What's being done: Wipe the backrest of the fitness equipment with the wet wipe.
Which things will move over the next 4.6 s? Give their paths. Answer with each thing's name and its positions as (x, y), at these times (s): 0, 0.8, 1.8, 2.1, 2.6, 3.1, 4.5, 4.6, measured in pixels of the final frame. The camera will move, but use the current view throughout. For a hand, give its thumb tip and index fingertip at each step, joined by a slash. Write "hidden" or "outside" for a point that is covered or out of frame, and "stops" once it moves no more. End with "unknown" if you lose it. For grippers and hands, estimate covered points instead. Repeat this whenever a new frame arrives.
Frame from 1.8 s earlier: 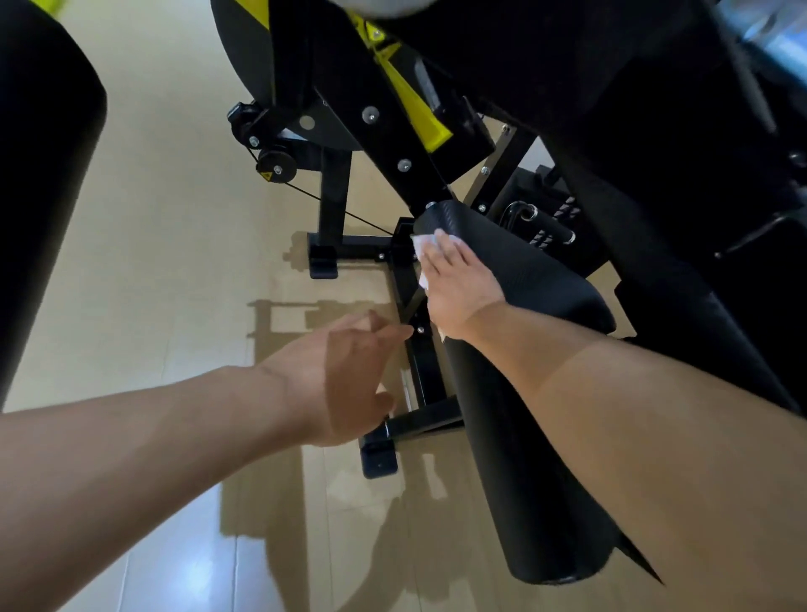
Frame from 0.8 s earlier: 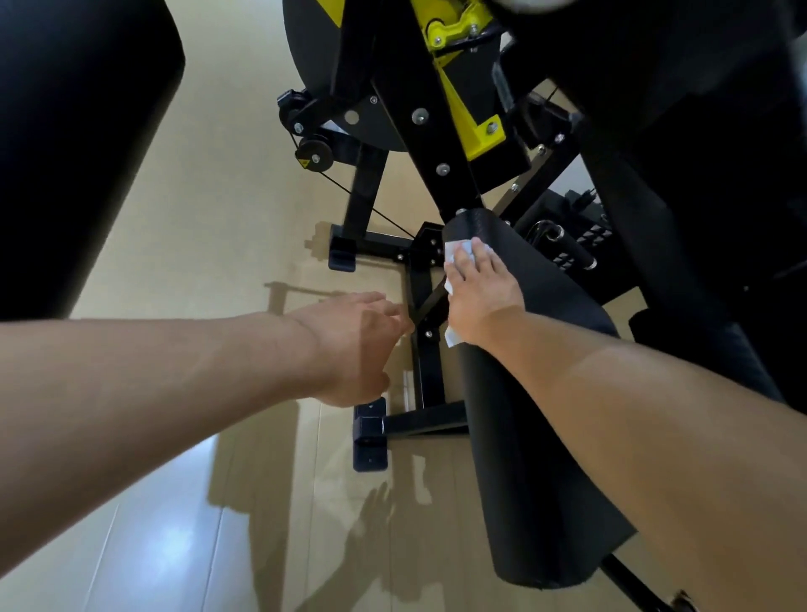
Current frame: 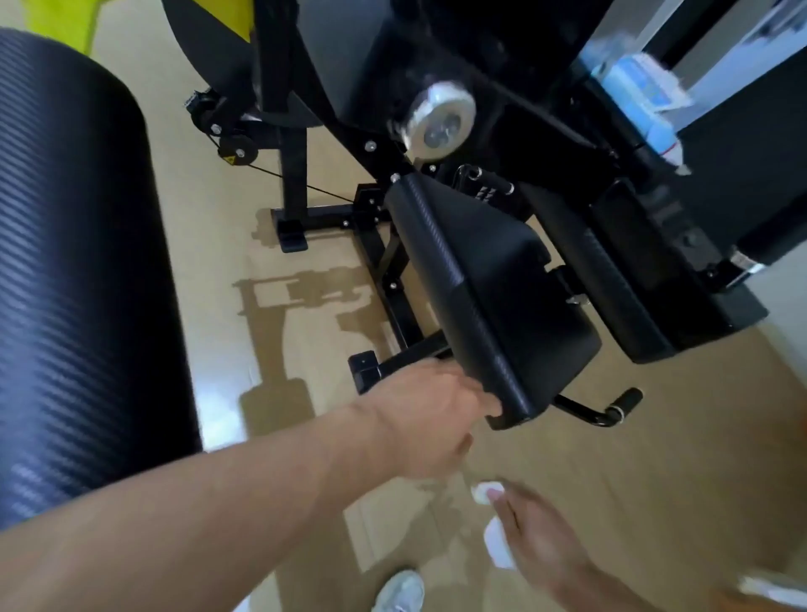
white wet wipe: (496, 527) outside outside outside outside outside outside outside
black cylindrical roller pad: (82, 290) (82, 290) (82, 290) (82, 290) (82, 290) (83, 313) (47, 301) (71, 303)
left hand: (469, 429)/(504, 396) outside unknown
right hand: (485, 490)/(469, 504) outside outside unknown

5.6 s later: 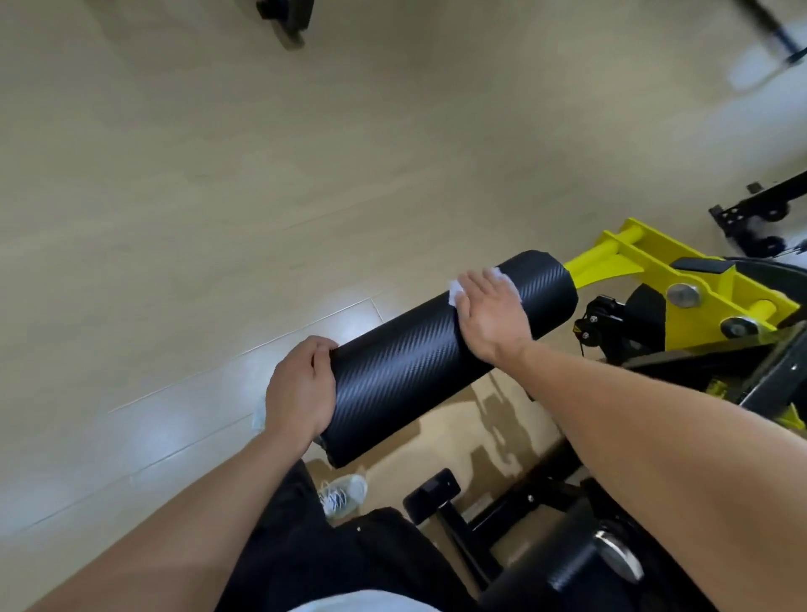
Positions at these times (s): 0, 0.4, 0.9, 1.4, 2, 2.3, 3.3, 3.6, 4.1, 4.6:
white wet wipe: (479, 288) (437, 285) (482, 258) (510, 250) (451, 312) (418, 346) (378, 362) (385, 375) (443, 338) (399, 332)
black cylindrical roller pad: (444, 355) (442, 352) (442, 357) (437, 359) (442, 358) (453, 355) (436, 339) (436, 339) (432, 344) (435, 353)
left hand: (313, 348)/(335, 351) (315, 353)/(334, 348) (316, 354)/(334, 348) (316, 353)/(327, 343) (306, 356)/(320, 371) (343, 405)/(331, 369) (365, 366)/(370, 347) (380, 349)/(384, 357) (342, 355)/(336, 329) (294, 346)/(319, 353)
right hand: (465, 287)/(459, 280) (457, 290)/(452, 302) (495, 283)/(492, 287) (524, 273)/(516, 286) (451, 350)/(468, 320) (396, 394)/(415, 354) (365, 388)/(375, 370) (378, 382)/(452, 348) (441, 358)/(449, 320) (380, 335)/(372, 334)

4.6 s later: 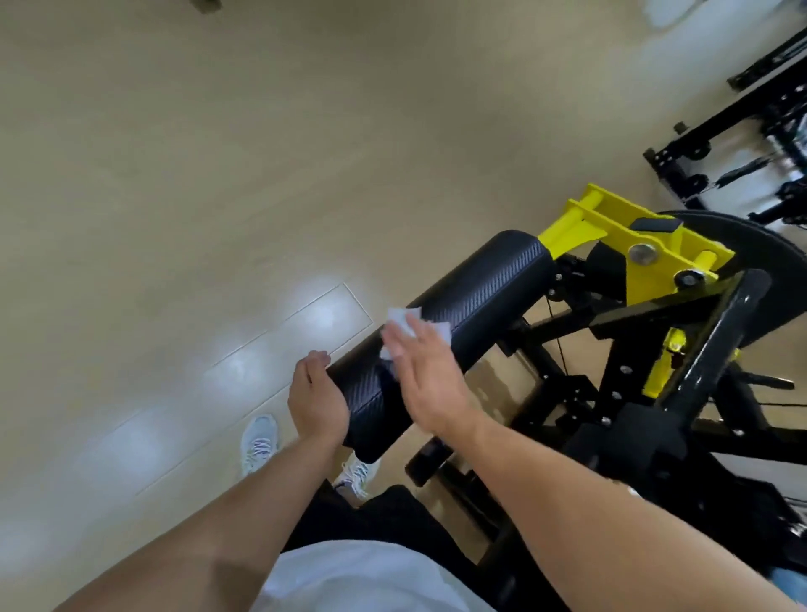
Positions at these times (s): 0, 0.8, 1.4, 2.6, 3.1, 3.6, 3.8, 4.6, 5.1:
white wet wipe: (411, 331) (442, 320) (412, 351) (416, 338) (479, 283) (512, 243) (476, 272) (397, 344) (523, 256)
left hand: (309, 358)/(332, 359) (309, 366)/(324, 360) (306, 367)/(321, 359) (338, 358)/(337, 347) (330, 359)/(330, 350) (329, 361)/(332, 356) (327, 358)/(327, 353) (312, 360)/(330, 355) (315, 354)/(329, 357)
right hand: (397, 339)/(383, 335) (456, 328)/(442, 304) (421, 352)/(415, 332) (422, 353)/(414, 321) (479, 303)/(469, 302) (519, 248)/(516, 245) (477, 281)/(469, 283) (412, 357)/(400, 345) (521, 272)/(524, 250)

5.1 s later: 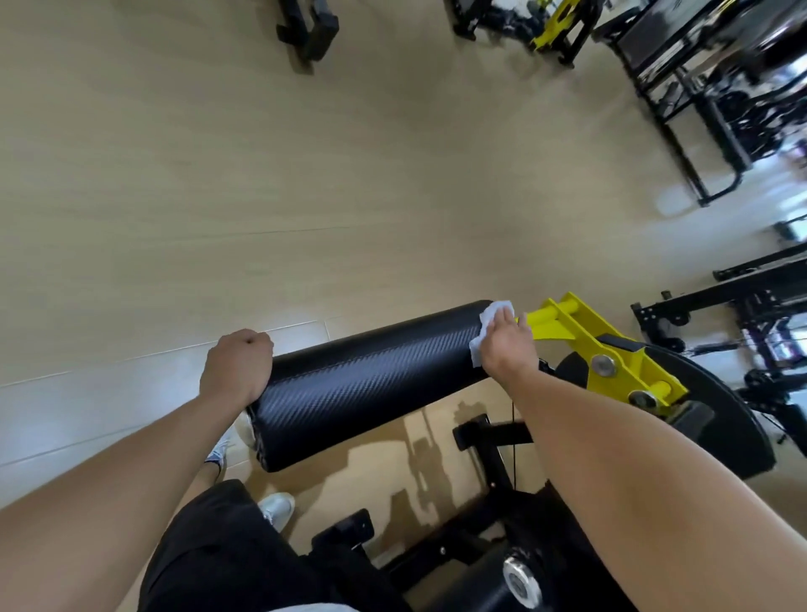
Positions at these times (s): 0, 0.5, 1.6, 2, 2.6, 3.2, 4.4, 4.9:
white wet wipe: (492, 324) (488, 311) (449, 319) (326, 361) (406, 338) (345, 353) (334, 355) (295, 366)
black cylindrical roller pad: (378, 381) (381, 380) (386, 379) (386, 376) (394, 371) (386, 371) (398, 368) (399, 368)
left hand: (259, 342)/(272, 352) (259, 336)/(274, 344) (256, 339)/(271, 352) (257, 334)/(275, 351) (297, 384)/(292, 364) (333, 340)/(332, 343) (244, 359)/(260, 356) (246, 360)/(265, 359)
right hand: (486, 338)/(494, 320) (475, 336)/(479, 326) (447, 331)/(441, 323) (315, 394)/(308, 361) (386, 345)/(392, 327) (343, 369)/(338, 342) (310, 375)/(303, 353) (269, 410)/(258, 374)

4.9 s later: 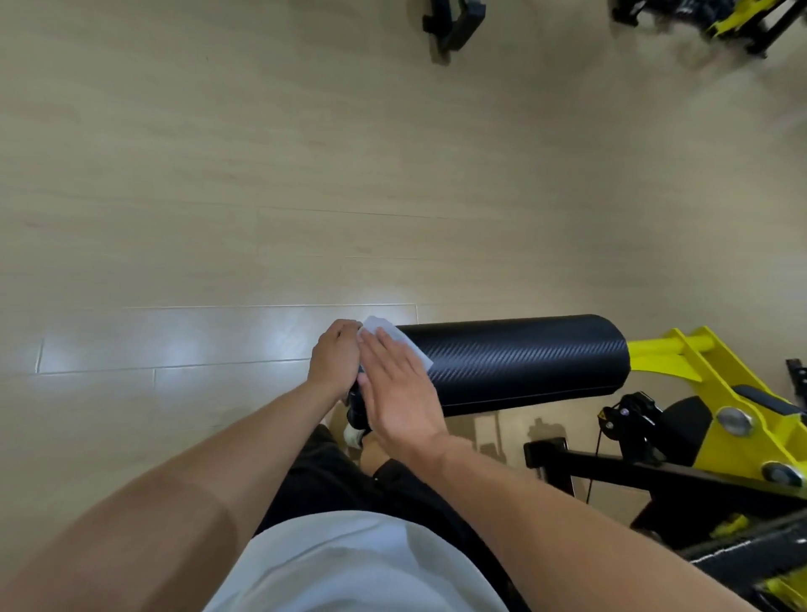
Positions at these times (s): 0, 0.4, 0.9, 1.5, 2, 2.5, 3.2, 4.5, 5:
white wet wipe: (392, 341) (463, 340) (395, 346) (413, 375) (486, 362) (399, 369) (526, 352) (467, 339) (475, 349)
left hand: (350, 326)/(365, 329) (348, 325)/(363, 327) (349, 329)/(360, 338) (368, 298)/(371, 324) (367, 300)/(362, 329) (353, 301)/(378, 320) (355, 325)/(363, 302) (362, 364)/(369, 334) (344, 328)/(353, 319)
right hand: (364, 374)/(360, 340) (460, 344)/(437, 336) (374, 373)/(366, 342) (432, 366)/(419, 332) (487, 350)/(480, 327) (380, 379)/(379, 339) (528, 341)/(531, 324) (466, 338)/(461, 330) (476, 335)/(466, 331)

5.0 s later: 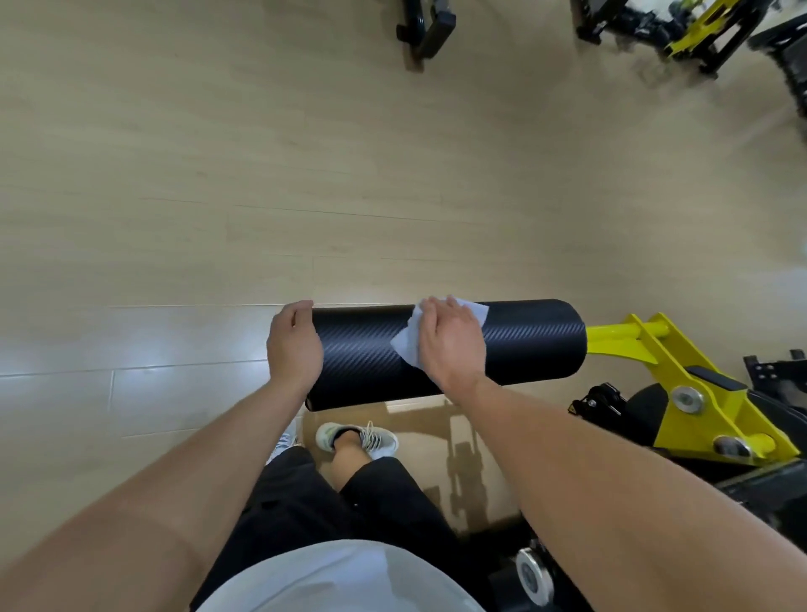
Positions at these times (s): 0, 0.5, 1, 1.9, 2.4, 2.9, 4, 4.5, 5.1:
white wet wipe: (435, 328) (404, 319) (534, 322) (545, 334) (456, 333) (346, 333) (532, 327) (372, 338) (448, 334)
left hand: (302, 307)/(312, 300) (300, 326)/(312, 308) (301, 310)/(305, 312) (302, 318)/(309, 310) (300, 317)/(311, 309) (300, 314)/(310, 320) (309, 304)/(330, 295) (312, 339)/(302, 311) (306, 299)/(313, 309)
right hand: (435, 313)/(427, 311) (378, 316)/(377, 315) (522, 312)/(519, 301) (547, 323)/(558, 309) unknown

